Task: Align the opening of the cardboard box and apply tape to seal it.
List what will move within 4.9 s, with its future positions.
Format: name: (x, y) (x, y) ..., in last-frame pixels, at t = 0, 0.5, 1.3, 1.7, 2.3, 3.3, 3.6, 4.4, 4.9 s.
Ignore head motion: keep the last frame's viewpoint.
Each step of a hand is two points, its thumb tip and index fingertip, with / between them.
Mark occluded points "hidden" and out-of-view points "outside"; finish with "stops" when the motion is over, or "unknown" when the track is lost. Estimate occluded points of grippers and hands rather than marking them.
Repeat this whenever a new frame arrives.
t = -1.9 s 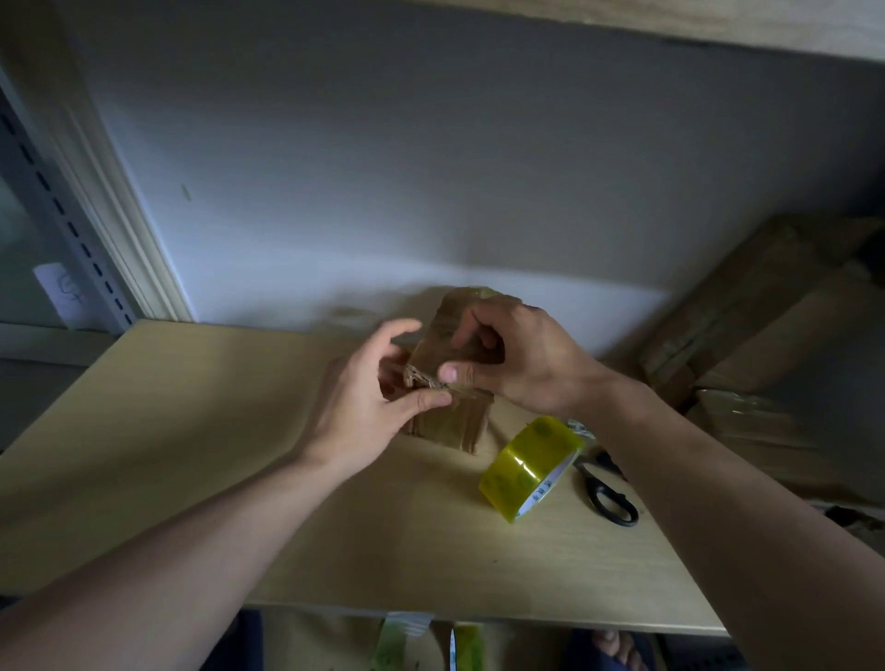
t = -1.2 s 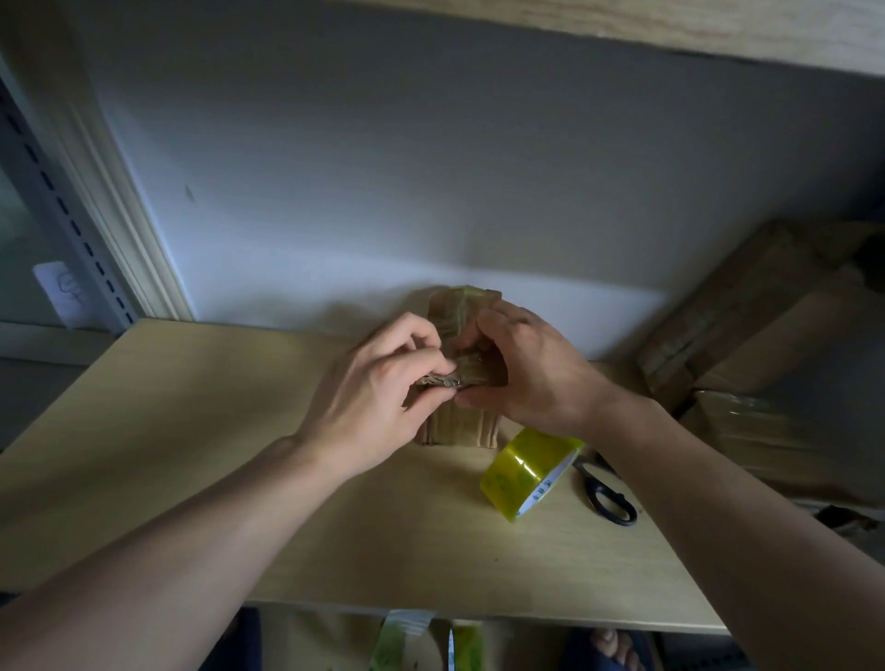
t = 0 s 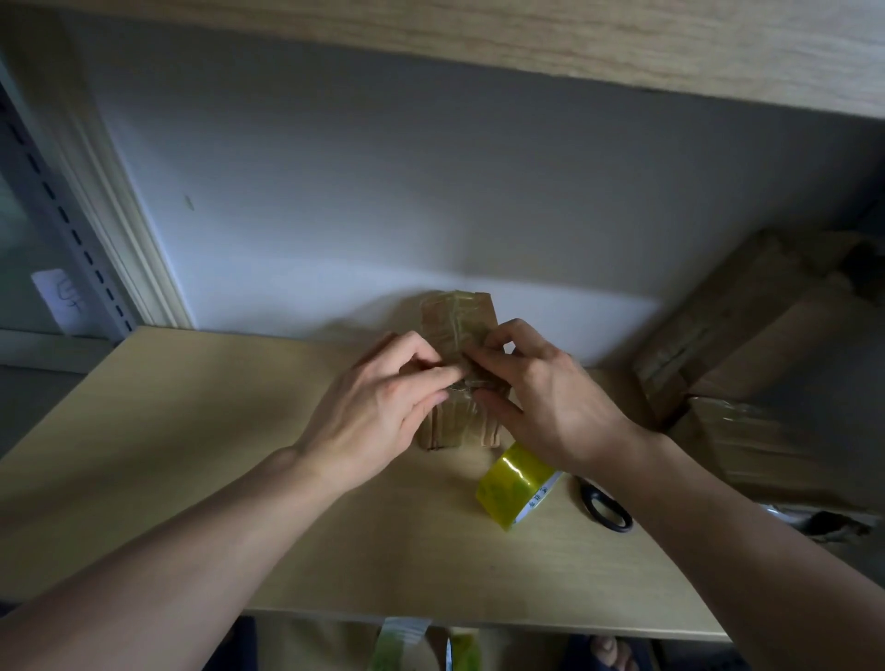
small brown cardboard box: (459, 368) (471, 368) (473, 379) (488, 324) stops
yellow packing tape roll: (519, 484) (519, 484) (519, 484) (536, 480) (538, 447) (477, 395) (513, 391) (527, 435) (523, 463)
left hand: (441, 391)/(457, 366) (460, 393)/(452, 365) (424, 393)/(456, 354) (491, 442)/(516, 442) (525, 444)/(526, 369) (490, 390)/(460, 342) (452, 366)/(447, 336) (519, 450)/(531, 395) (523, 427)/(505, 411)
right hand: (478, 389)/(465, 353) (474, 399)/(473, 366) (588, 378)/(531, 341) (566, 490)/(536, 418) (517, 435)/(517, 378) (457, 430)/(466, 355) (482, 417)/(495, 353) (548, 420)/(512, 373) (528, 415)/(484, 376)

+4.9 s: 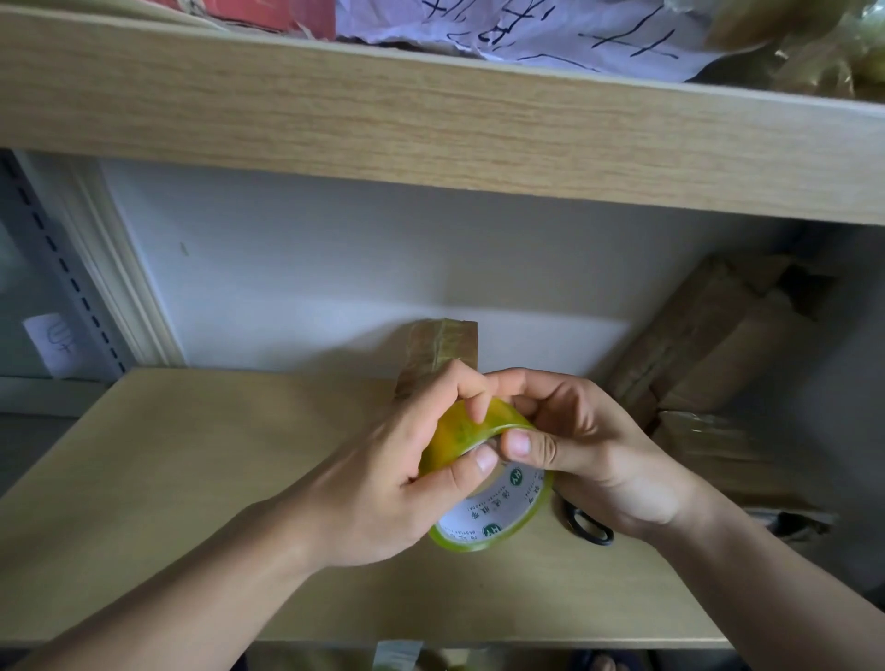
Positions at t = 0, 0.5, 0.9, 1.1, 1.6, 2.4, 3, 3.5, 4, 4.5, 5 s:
small brown cardboard box: (440, 351) (440, 351) (440, 351) (440, 351) (440, 351) (440, 351) (440, 351) (440, 351) (440, 351) (439, 384) (451, 383)
yellow packing tape roll: (484, 475) (493, 479) (522, 518) (525, 517) (524, 476) (554, 432) (517, 386) (515, 388) (522, 393) (519, 392) (522, 402)
left hand: (492, 445)/(474, 431) (501, 460)/(510, 401) (482, 456)/(489, 449) (480, 433)/(475, 454) (452, 402)/(458, 427) (409, 404)/(411, 383) (399, 379)/(396, 367) (400, 382)/(390, 364) (375, 370)/(367, 361) (429, 374)/(400, 393) (418, 383)/(410, 385)
right hand: (496, 434)/(458, 400) (504, 429)/(464, 402) (507, 448)/(471, 432) (509, 443)/(479, 440) (540, 398)/(501, 398) (525, 423)/(566, 431) (511, 334)/(516, 357) (507, 345)/(513, 363) (512, 350)/(516, 365) (511, 349)/(514, 365) (527, 357)/(516, 385)

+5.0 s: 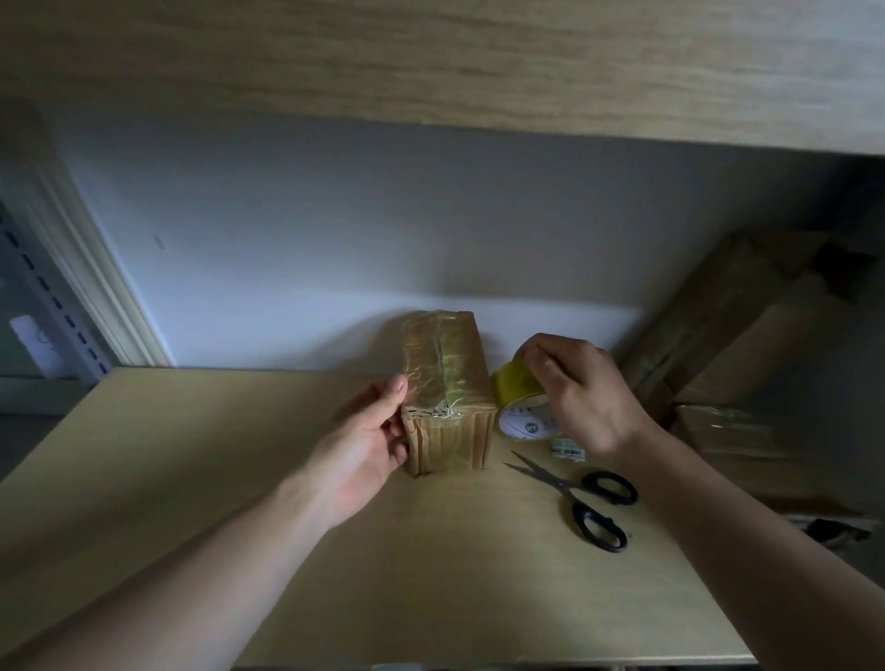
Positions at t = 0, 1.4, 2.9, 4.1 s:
small brown cardboard box: (447, 392) (412, 399) (389, 401) (413, 412)
yellow packing tape roll: (530, 401) (451, 363) (482, 426) (505, 385)
left hand: (415, 381)/(408, 383) (434, 411)/(425, 327) (385, 419)/(362, 384) (417, 438)/(399, 371)
right hand: (534, 350)/(523, 381) (474, 304)/(473, 352) (454, 391)/(480, 420) (504, 311)/(531, 373)

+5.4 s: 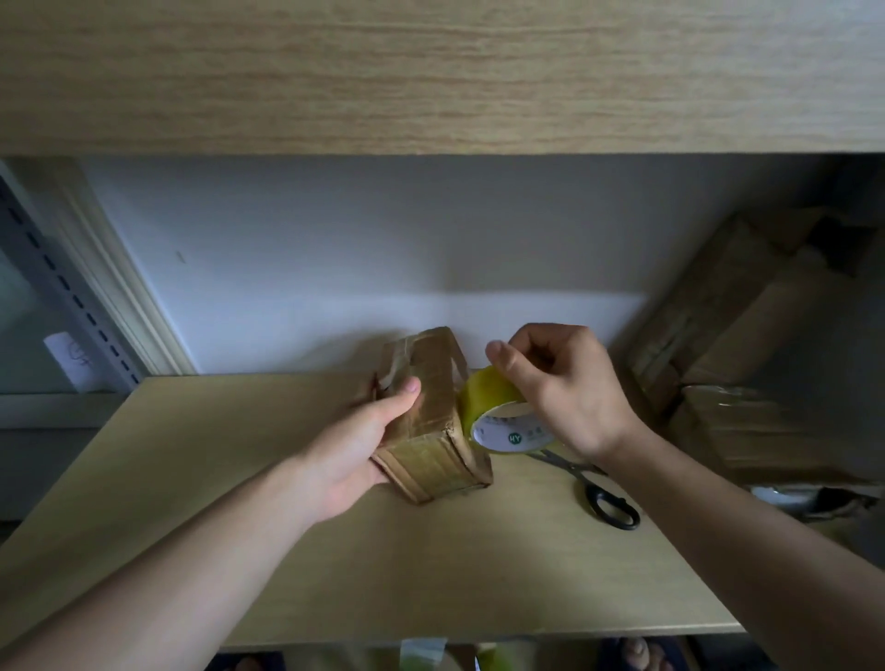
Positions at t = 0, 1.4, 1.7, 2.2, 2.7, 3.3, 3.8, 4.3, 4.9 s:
small brown cardboard box: (431, 415) (413, 428) (413, 428) (415, 433) (414, 446) (471, 450) (446, 440) (449, 440) (440, 443)
yellow packing tape roll: (507, 411) (535, 436) (533, 441) (523, 454) (521, 451) (520, 384) (522, 398) (556, 428) (541, 440)
left hand: (426, 386)/(429, 377) (383, 384)/(402, 389) (383, 385)/(403, 389) (385, 384)/(397, 395) (452, 504)/(482, 382) (479, 476)/(488, 368) (438, 489)/(441, 370) (428, 497)/(432, 378) (436, 509)/(426, 376)
right hand: (493, 341)/(511, 381) (516, 399)/(530, 424) (516, 403)/(538, 428) (507, 413)/(507, 439) (505, 416)/(509, 432) (531, 293)/(545, 364) (512, 317)/(566, 366) (540, 357)/(590, 397) (527, 372)/(544, 419)

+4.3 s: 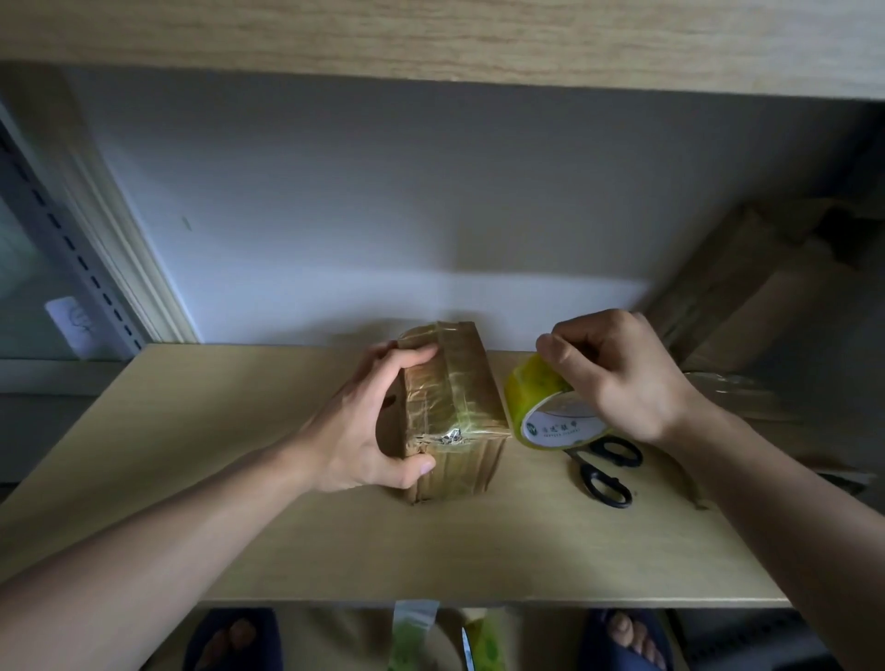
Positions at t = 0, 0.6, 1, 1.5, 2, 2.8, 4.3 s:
small brown cardboard box: (451, 411) (443, 412) (469, 435) (460, 444) (405, 443) (423, 446) (423, 446)
yellow packing tape roll: (556, 404) (541, 415) (559, 406) (548, 406) (481, 344) (485, 332) (480, 327)
black-handled scissors: (597, 468) (597, 468) (597, 468) (610, 462) (612, 471) (559, 407) (546, 404)
left hand: (427, 467)/(435, 353) (436, 476)/(430, 349) (504, 393)/(513, 371) (543, 370)/(495, 386) (465, 369)/(468, 359) (464, 351)/(464, 336) (469, 355)/(472, 347)
right hand: (544, 334)/(592, 375) (531, 348)/(545, 395) (609, 398)/(623, 413) (604, 458)/(624, 456) (640, 495)/(618, 489) (570, 405)/(561, 426) (544, 410)/(563, 417)

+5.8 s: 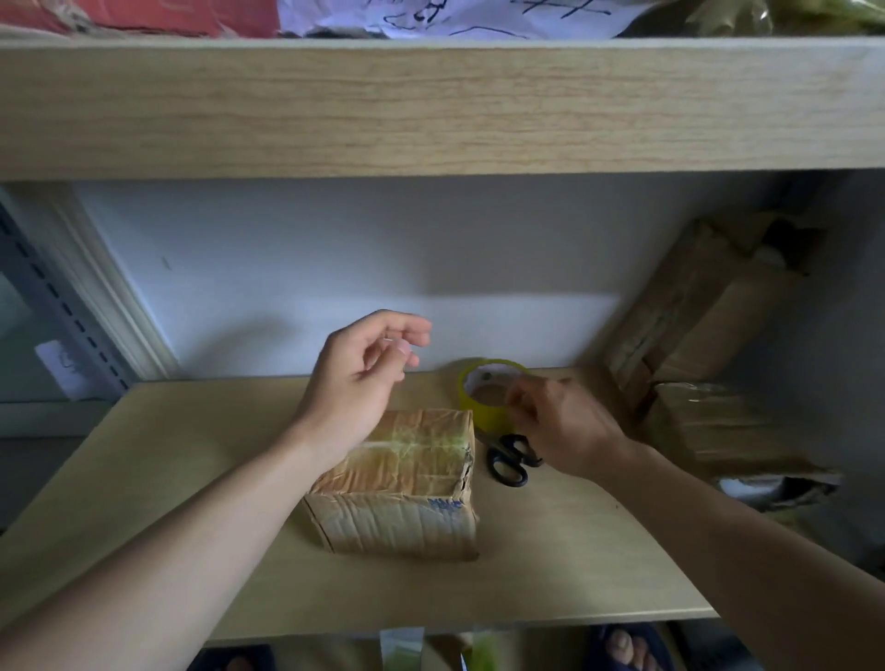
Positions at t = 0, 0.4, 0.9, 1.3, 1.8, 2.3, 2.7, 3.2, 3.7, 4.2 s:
small brown cardboard box: (397, 477) (398, 495) (398, 482) (415, 456) (427, 456) (423, 455) (414, 457) (416, 460) (416, 460) (419, 454)
left hand: (401, 348)/(429, 334) (409, 394)/(416, 410) (367, 350)/(380, 351) (414, 414)/(377, 358) (427, 421)/(395, 350) (404, 425)/(396, 364) (422, 471)/(397, 362) (428, 507)/(410, 359) (425, 501)/(406, 364) (417, 435)/(410, 365)
right hand: (516, 404)/(510, 404) (402, 433)/(416, 462) (447, 404)/(440, 451) (437, 418)/(451, 449) (458, 417)/(450, 448) (453, 426)/(449, 460) (415, 467)/(414, 426) (432, 497)/(432, 388) (432, 479)/(440, 377) (445, 421)/(440, 405)

